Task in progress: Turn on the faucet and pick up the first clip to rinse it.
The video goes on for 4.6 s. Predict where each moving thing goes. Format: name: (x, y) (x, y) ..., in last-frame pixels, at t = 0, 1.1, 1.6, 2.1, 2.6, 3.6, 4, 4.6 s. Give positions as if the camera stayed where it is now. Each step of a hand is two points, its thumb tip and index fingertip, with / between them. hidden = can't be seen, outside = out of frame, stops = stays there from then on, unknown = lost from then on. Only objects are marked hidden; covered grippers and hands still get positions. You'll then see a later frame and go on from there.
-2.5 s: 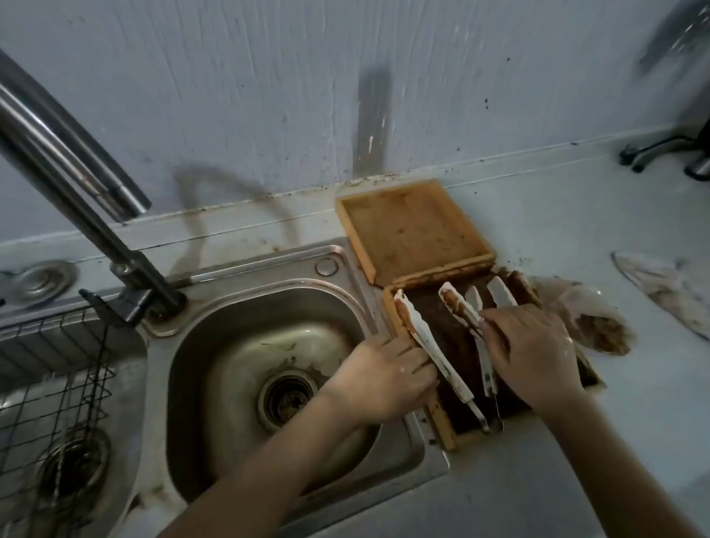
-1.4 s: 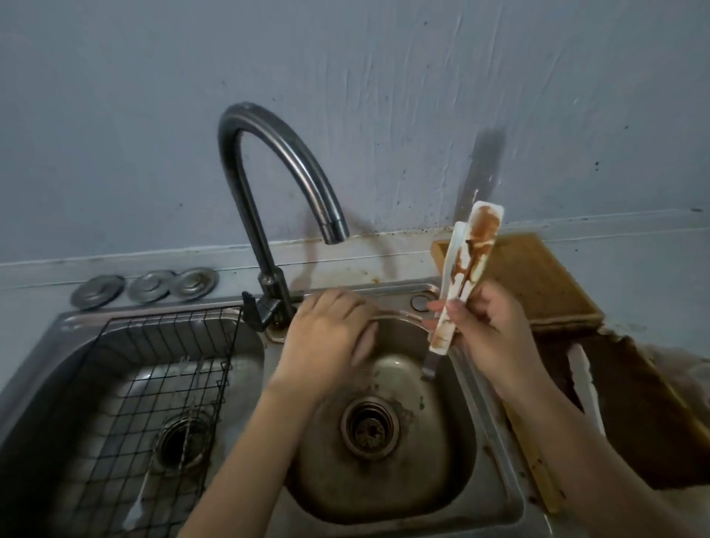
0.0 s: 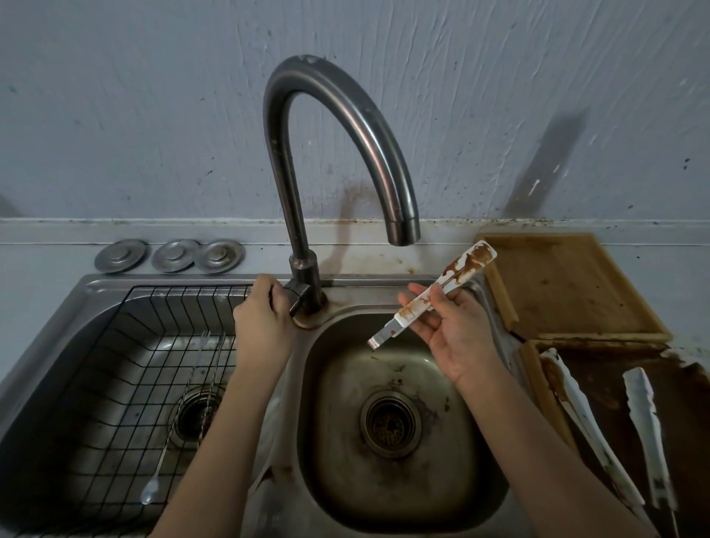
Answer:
white plastic-tipped tongs: (435, 293) (437, 292) (436, 289) (402, 305) (401, 315) (395, 312) (368, 327) (367, 339)
left hand: (270, 288)/(280, 297) (273, 293)/(282, 290) (383, 321)/(381, 363) (359, 327)/(367, 358) (366, 338)/(369, 367) (385, 367)/(395, 387) (387, 350)/(402, 349) (387, 345)/(397, 349)
right hand: (429, 284)/(424, 283) (430, 285)/(424, 282) (421, 287)/(415, 284) (385, 317)/(382, 308) (376, 333)/(371, 324) (387, 329)/(379, 323) (382, 333)/(393, 360) (390, 350)/(394, 362)

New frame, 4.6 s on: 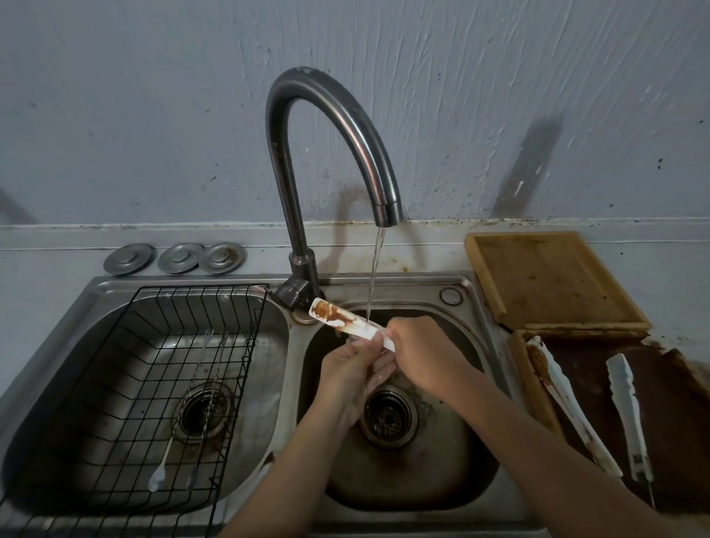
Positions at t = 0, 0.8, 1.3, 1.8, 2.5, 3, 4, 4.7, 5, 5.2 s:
white plastic-tipped tongs: (362, 328) (392, 350) (398, 353) (413, 343) (444, 320) (440, 322) (425, 324) (442, 323) (429, 324) (431, 318)
left hand: (381, 333)/(390, 338) (355, 331)/(394, 360) (354, 327)/(405, 364) (347, 326)/(394, 358) (368, 328)/(384, 324) (369, 313)/(377, 304) (356, 324)/(365, 312) (392, 330)/(399, 330) (390, 331)/(390, 320) (384, 320)/(392, 317)
right hand: (384, 338)/(387, 349) (412, 346)/(420, 364) (421, 349)/(428, 365) (431, 342)/(431, 354) (464, 362)/(447, 329) (431, 347)/(429, 322) (438, 340)/(449, 320) (470, 326)/(466, 335) (461, 329)/(454, 333) (460, 326)/(456, 333)

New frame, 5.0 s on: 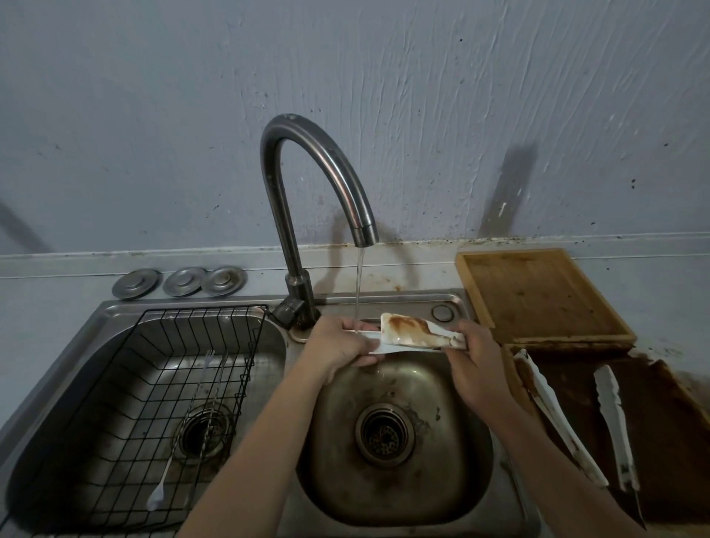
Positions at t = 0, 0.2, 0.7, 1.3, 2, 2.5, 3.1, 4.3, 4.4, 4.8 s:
white plastic-tipped tongs: (417, 338) (419, 332) (394, 333) (414, 339) (354, 345) (352, 352) (349, 330) (378, 378) (380, 380) (389, 378)
left hand: (380, 346)/(380, 336) (374, 335)/(381, 333) (363, 321)/(362, 302) (355, 327)/(348, 316) (366, 360)/(372, 351) (349, 344)/(360, 347) (347, 326)/(352, 323) (358, 354)/(373, 374) (340, 352)/(369, 375) (338, 349)/(360, 372)
right hand: (448, 343)/(441, 347) (447, 340)/(443, 346) (416, 354)/(427, 370) (413, 369)/(417, 368) (365, 344)/(367, 373) (363, 352)/(369, 379) (347, 365)/(346, 361) (388, 376)/(411, 397) (389, 379)/(412, 401) (399, 381)/(416, 403)

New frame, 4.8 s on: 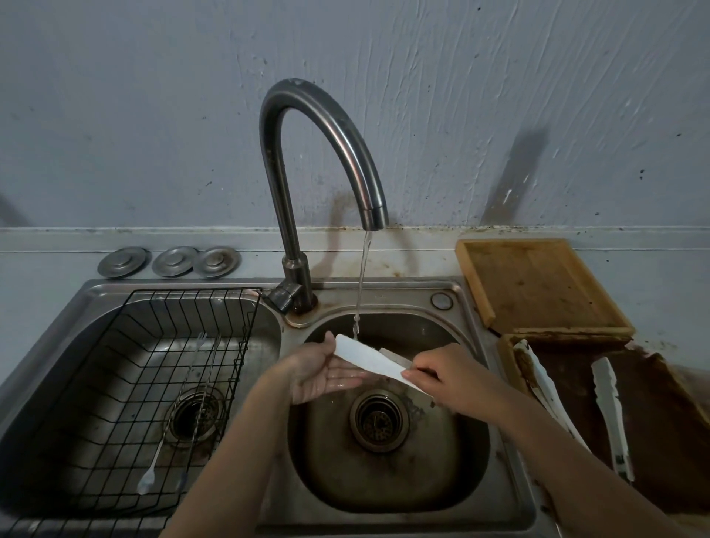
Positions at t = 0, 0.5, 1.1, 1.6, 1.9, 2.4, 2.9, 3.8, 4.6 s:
white plastic-tipped tongs: (388, 366) (421, 320) (424, 318) (420, 326) (416, 327) (423, 337) (384, 333) (386, 347) (354, 335)
left hand: (336, 335)/(358, 360) (352, 312)/(366, 317) (383, 333)/(359, 306) (342, 312)/(360, 310) (352, 323)/(354, 304) (377, 336)/(351, 359) (329, 270)/(363, 274) (373, 297)/(376, 309) (354, 349)/(373, 345)
right hand: (399, 370)/(416, 393) (428, 347)/(426, 333) (453, 309)/(455, 315) (439, 330)/(437, 326) (435, 328)/(432, 312) (438, 337)/(436, 337) (394, 328)/(388, 378) (392, 334)/(400, 378) (342, 305)/(346, 296)

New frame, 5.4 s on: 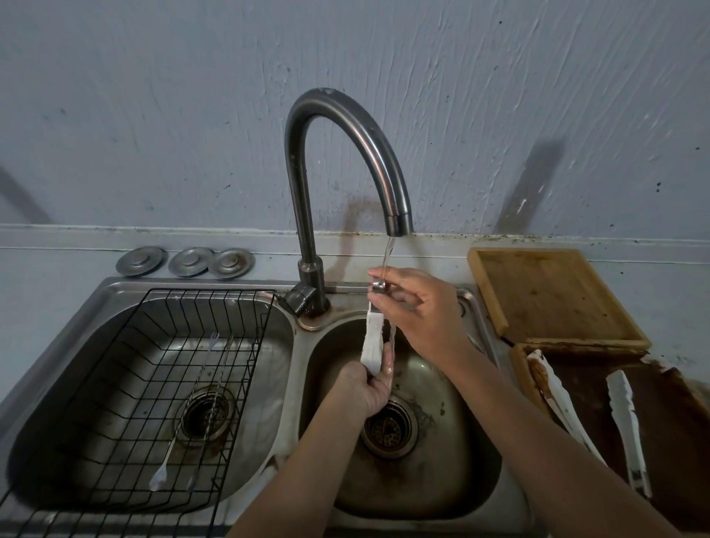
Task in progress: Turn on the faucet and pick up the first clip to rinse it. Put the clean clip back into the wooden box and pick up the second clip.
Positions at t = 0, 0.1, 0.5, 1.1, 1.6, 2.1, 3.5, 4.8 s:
white plastic-tipped tongs: (374, 333) (372, 334) (359, 334) (371, 332) (382, 314) (397, 329) (543, 280) (539, 297)
white plastic-tipped tongs: (605, 437) (605, 437) (605, 437) (605, 437) (605, 437) (605, 437) (605, 437) (620, 426)
left hand: (370, 354)/(392, 351) (368, 353)/(390, 353) (325, 351)/(338, 347) (298, 305)/(272, 289) (289, 293)/(286, 292) (293, 294)/(286, 282) (478, 313)/(495, 307) (521, 424)/(573, 428)
right hand: (370, 291)/(370, 263) (370, 289)/(370, 264) (368, 337)/(381, 306) (375, 315)/(363, 352) (391, 296)/(369, 332) (403, 344)/(412, 358) (536, 286)/(556, 286) (575, 438)/(597, 445)

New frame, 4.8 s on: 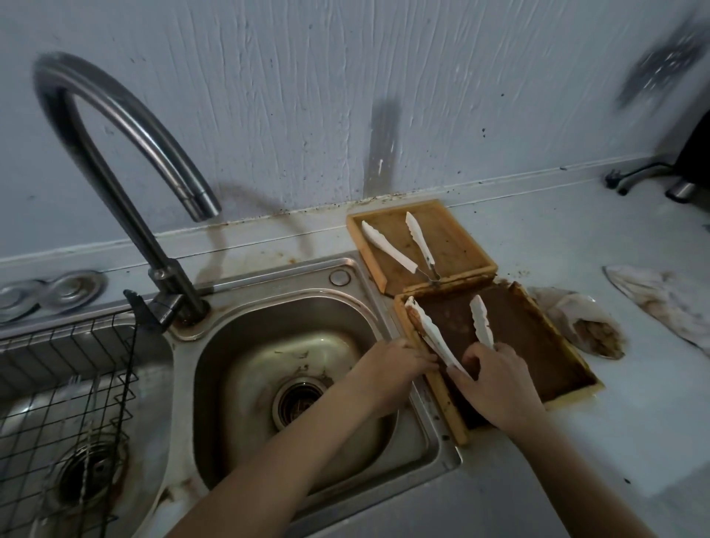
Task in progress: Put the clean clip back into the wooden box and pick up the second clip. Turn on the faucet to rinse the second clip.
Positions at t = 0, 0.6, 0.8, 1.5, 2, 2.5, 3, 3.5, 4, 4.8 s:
white plastic-tipped tongs: (464, 346) (424, 302) (344, 295) (268, 284) (271, 287) (273, 289) (290, 291) (284, 293) (259, 312) (268, 309)
left hand: (404, 368)/(445, 356) (358, 321)/(382, 313) (290, 304)/(309, 292) (144, 299)/(143, 305) (135, 309)/(139, 314) (133, 308)/(137, 315) (237, 342)/(253, 339) (255, 333)/(263, 344) (235, 345)/(242, 355) (242, 344)/(248, 357)
right hand: (447, 365)/(463, 364) (419, 320)/(432, 289) (347, 310)/(347, 292) (257, 299)/(259, 294) (260, 305)/(262, 296) (261, 306)/(264, 298) (276, 304)/(279, 297) (263, 317)/(263, 310) (235, 342)/(231, 337) (237, 342)/(238, 334)

